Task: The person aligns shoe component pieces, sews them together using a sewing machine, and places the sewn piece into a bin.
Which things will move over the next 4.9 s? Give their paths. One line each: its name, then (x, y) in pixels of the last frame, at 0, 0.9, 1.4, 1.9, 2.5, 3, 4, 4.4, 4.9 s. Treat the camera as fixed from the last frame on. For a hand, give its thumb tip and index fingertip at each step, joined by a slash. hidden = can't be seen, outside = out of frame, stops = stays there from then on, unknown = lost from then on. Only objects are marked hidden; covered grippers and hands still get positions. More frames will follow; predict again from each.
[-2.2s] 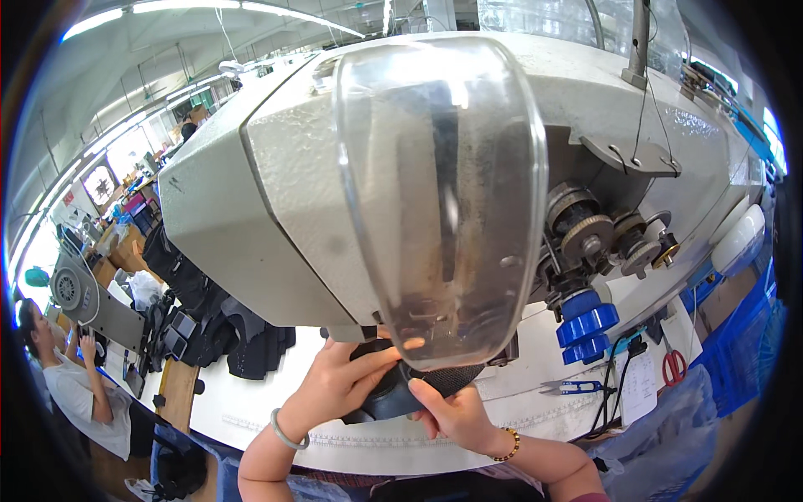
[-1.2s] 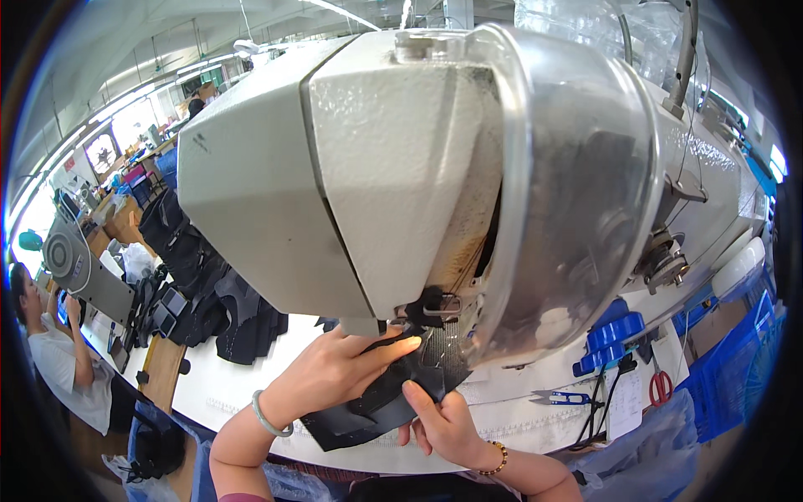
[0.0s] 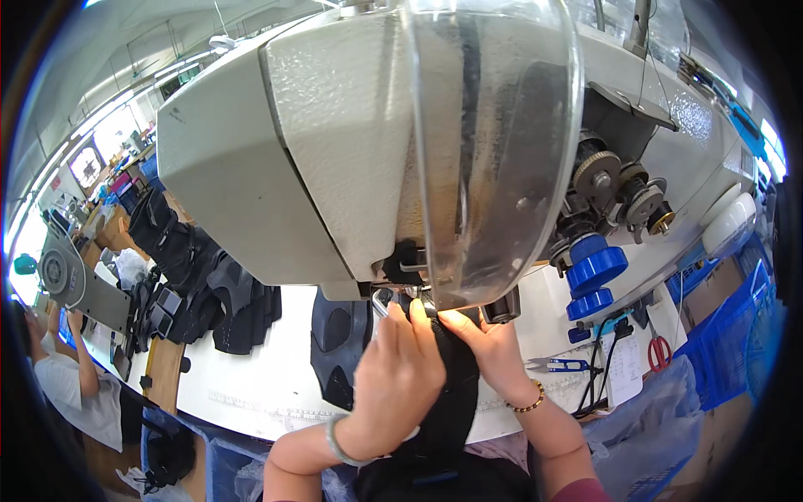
black shoe upper with mesh panels: (445, 383) (452, 358) (450, 366) (452, 355) (447, 350) (438, 367) (381, 333) (377, 322) (349, 327)
left hand: (416, 346)/(414, 313) (402, 362)/(422, 349) (391, 368)/(416, 358) (399, 354)/(420, 339) (388, 332)/(410, 315) (412, 345)/(414, 325) (422, 374)/(432, 353) (416, 351)/(427, 330) (414, 332)/(423, 313)
right hand: (447, 317)/(441, 307) (486, 330)/(504, 345) (482, 344)/(504, 357) (483, 325)/(486, 330) (483, 318)/(480, 317) (482, 324)/(479, 310) (458, 324)/(453, 329) (457, 317)/(449, 315) (487, 307)/(486, 293)

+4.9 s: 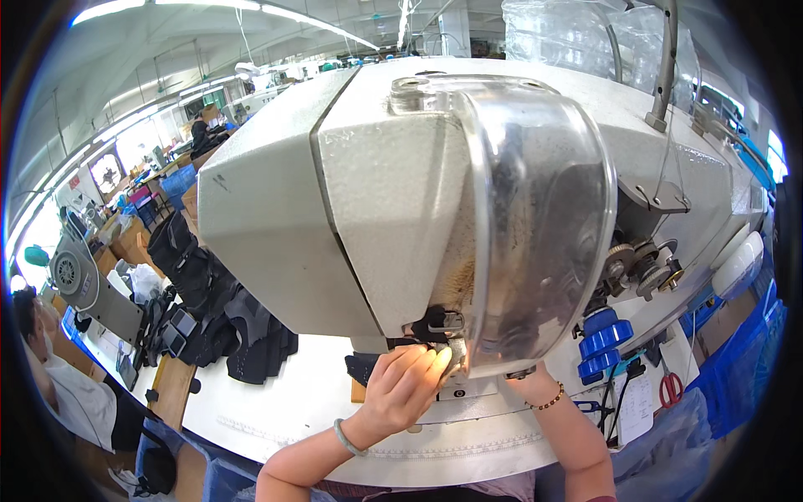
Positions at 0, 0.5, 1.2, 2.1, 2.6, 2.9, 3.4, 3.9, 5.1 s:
black shoe upper with mesh panels: (366, 366) (359, 359) (357, 360) (540, 374) (540, 385) (539, 385) (530, 386) (379, 342) (341, 397)
left hand: (430, 375)/(440, 357) (435, 368)/(444, 356) (434, 368)/(434, 363) (430, 370)/(432, 361) (430, 360)/(423, 343) (428, 358)/(423, 347) (388, 346)/(383, 318) (335, 291)/(345, 278) (370, 451)/(385, 453)
right hand: (502, 351)/(501, 337) (513, 332)/(497, 320) (530, 332)/(505, 325) (489, 385)/(470, 383) (483, 376)/(467, 372) (480, 375)/(468, 364) (468, 378)/(453, 366) (495, 359)/(482, 381) (409, 422)/(402, 408)

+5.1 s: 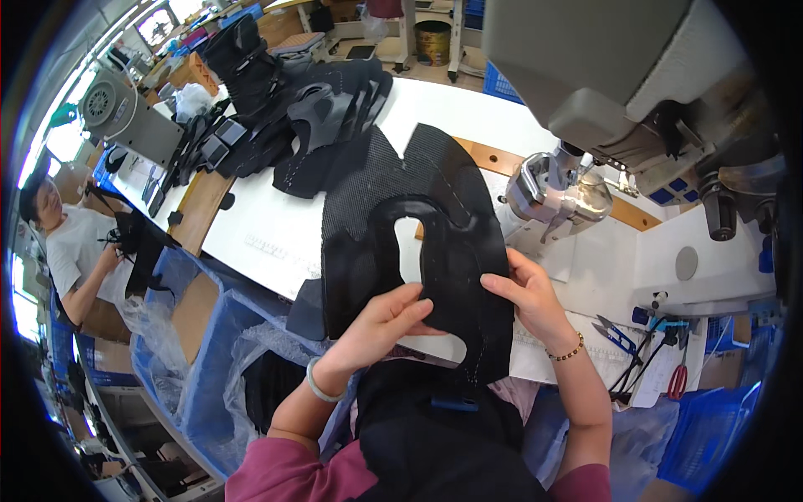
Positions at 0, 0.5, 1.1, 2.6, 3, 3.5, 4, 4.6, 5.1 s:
black shoe upper with mesh panels: (414, 226) (448, 261) (451, 268) (442, 287) (421, 280) (421, 274) (416, 272) (415, 276) (293, 101)
left hand: (428, 303)/(441, 310) (390, 277)/(389, 266) (397, 282)/(408, 282) (422, 263)/(418, 248) (400, 334)/(403, 306) (400, 315)/(397, 299) (399, 315)/(396, 301) (381, 306)/(362, 274) (245, 98)/(232, 74)
right hand: (485, 279)/(478, 260) (502, 284)/(492, 262) (500, 280)/(492, 264) (461, 302)/(461, 273) (442, 350)/(438, 323) (441, 350)/(433, 328) (441, 340)/(424, 319) (445, 332)/(436, 319) (456, 303)/(450, 300)

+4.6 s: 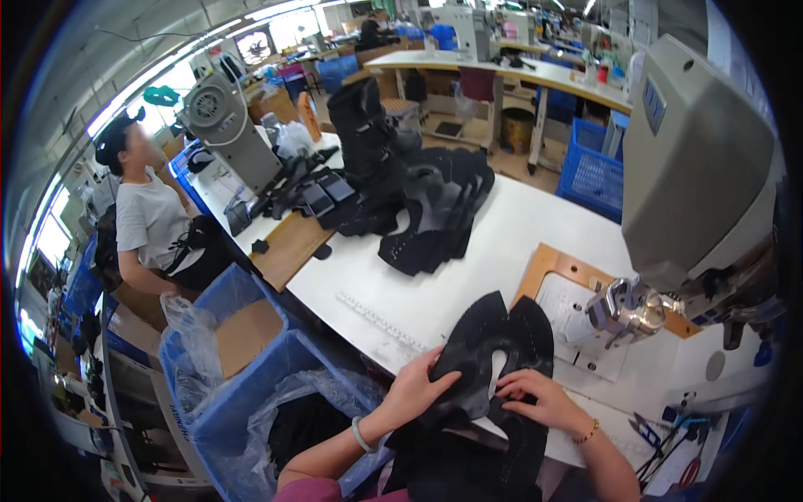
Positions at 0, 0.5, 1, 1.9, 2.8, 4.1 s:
black shoe upper with mesh panels: (492, 358) (415, 178) (431, 188) hidden hidden hidden
stack of black shoe uppers: (429, 207) (429, 207) (434, 202) (429, 355) (257, 363) (305, 441)
clear plastic bag: (295, 408) (295, 408) (295, 408) (295, 408) (295, 408) (280, 386)
left hand: (456, 378)/(443, 347) (371, 162)/(362, 134) (434, 203)/(406, 219) (452, 379)/(459, 367) (333, 458)/(328, 426) (263, 388)/(256, 400)
right hand: (507, 408)/(502, 397) (521, 385)/(517, 382) (512, 382)/(506, 377) (511, 343)/(494, 343) (314, 431)/(314, 394) (322, 444)/(327, 444)

